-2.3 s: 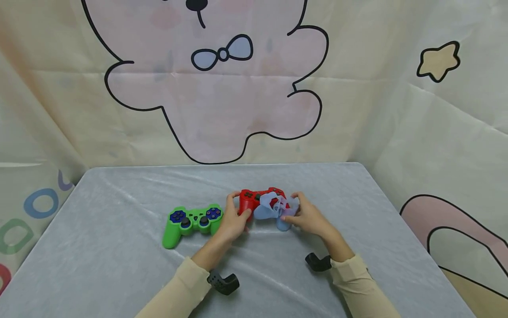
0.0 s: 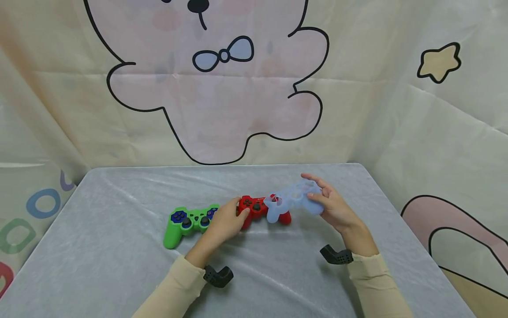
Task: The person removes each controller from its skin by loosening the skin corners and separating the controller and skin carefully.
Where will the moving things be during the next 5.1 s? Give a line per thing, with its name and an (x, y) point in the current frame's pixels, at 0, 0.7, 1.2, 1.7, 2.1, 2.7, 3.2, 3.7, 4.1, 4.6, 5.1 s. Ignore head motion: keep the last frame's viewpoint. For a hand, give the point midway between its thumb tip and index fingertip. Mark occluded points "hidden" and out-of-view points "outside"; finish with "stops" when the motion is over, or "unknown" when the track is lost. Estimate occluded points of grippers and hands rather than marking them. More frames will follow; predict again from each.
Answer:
light blue silicone controller skin: (294, 198) (291, 198) (285, 194) (282, 198) (276, 203) (275, 199) (277, 198) stops
left hand: (248, 204) (269, 200) (261, 189) (263, 205) (254, 214) (251, 197) (255, 202) (253, 196) (255, 198) (256, 195) (258, 194)
right hand: (307, 185) (301, 187) (301, 188) (300, 187) (297, 193) (296, 190) (301, 184) (302, 185) (297, 189) (299, 187) (301, 186)

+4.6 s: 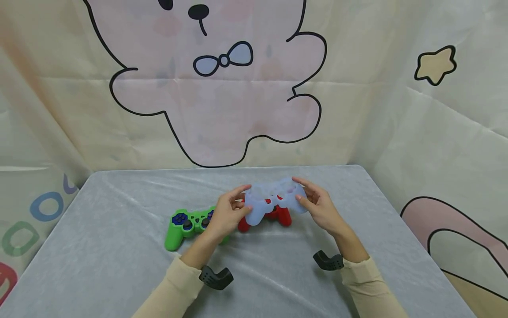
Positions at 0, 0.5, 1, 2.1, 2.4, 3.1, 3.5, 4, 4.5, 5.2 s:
light blue silicone controller skin: (275, 198) (277, 200) (289, 198) (320, 201) (327, 202) (335, 208) (337, 213) (337, 215) stops
left hand: (255, 197) (258, 196) (267, 194) (300, 198) (309, 197) (317, 205) (319, 210) stops
right hand: (298, 188) (300, 188) (309, 187) (335, 191) (343, 190) (349, 200) (351, 205) (351, 207) (352, 210) (351, 212)

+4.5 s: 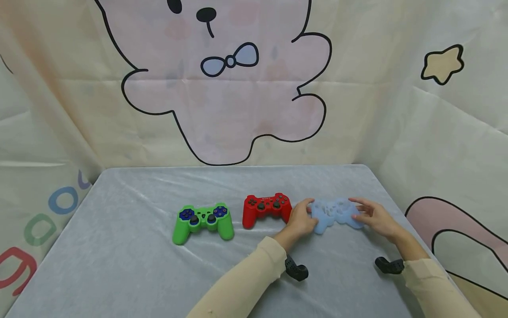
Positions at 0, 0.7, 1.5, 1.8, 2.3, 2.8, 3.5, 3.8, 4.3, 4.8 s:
left hand: (320, 211) (320, 212) (319, 213) (320, 212) (320, 212) (317, 209) (288, 201) (272, 196) (259, 195) (258, 203)
right hand: (356, 209) (355, 211) (355, 211) (356, 211) (360, 205) (343, 197) (313, 196) (301, 191) (288, 194) (286, 202)

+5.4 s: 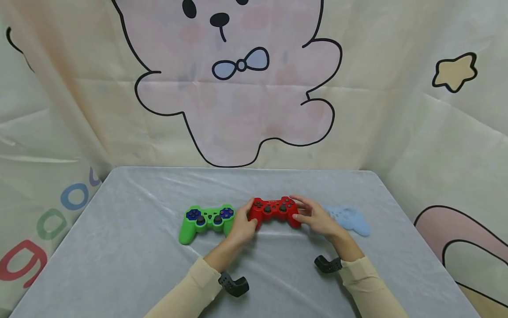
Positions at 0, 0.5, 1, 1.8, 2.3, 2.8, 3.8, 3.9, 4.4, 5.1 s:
red game controller: (275, 210) (275, 210) (275, 209) (279, 205) (286, 207) (290, 214) (289, 220) stops
left hand: (258, 211) (258, 211) (257, 211) (263, 207) (269, 209) (275, 215) (274, 221) (273, 221) (273, 222) (274, 213)
right hand: (295, 207) (294, 208) (294, 208) (300, 204) (307, 206) (312, 213) (309, 220) (308, 220) (307, 220) (314, 206)

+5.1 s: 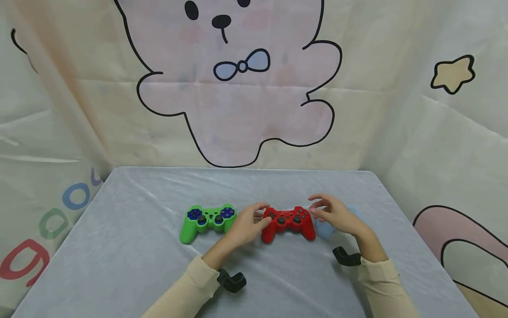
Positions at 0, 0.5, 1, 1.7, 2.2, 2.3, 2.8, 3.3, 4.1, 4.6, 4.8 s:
left hand: (274, 212) (265, 208) (234, 194) (207, 193) (200, 201) (198, 202) (195, 216) (197, 211) (195, 209) (199, 210) (200, 214)
right hand: (314, 206) (303, 190) (269, 197) (242, 204) (233, 206) (232, 207) (232, 213) (231, 210) (230, 217) (230, 220) (229, 223)

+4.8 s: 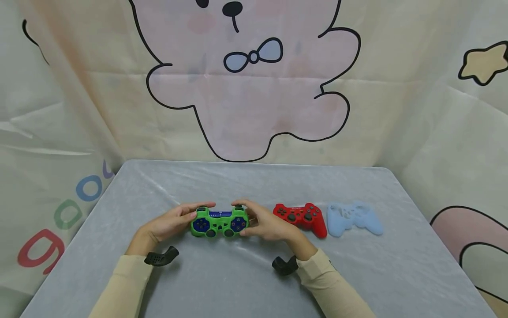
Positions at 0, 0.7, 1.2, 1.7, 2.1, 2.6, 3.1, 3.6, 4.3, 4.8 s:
blue controller in green skin: (220, 222) (220, 226) (220, 226) (224, 223) (225, 222) (224, 219) (226, 216) stops
left hand: (209, 210) (208, 221) (208, 218) (210, 212) (208, 211) (205, 214) (201, 213) (199, 219) (201, 212) (207, 203)
right hand: (238, 220) (238, 223) (238, 225) (241, 225) (241, 223) (240, 218) (241, 215) (242, 214) (242, 210) (241, 210)

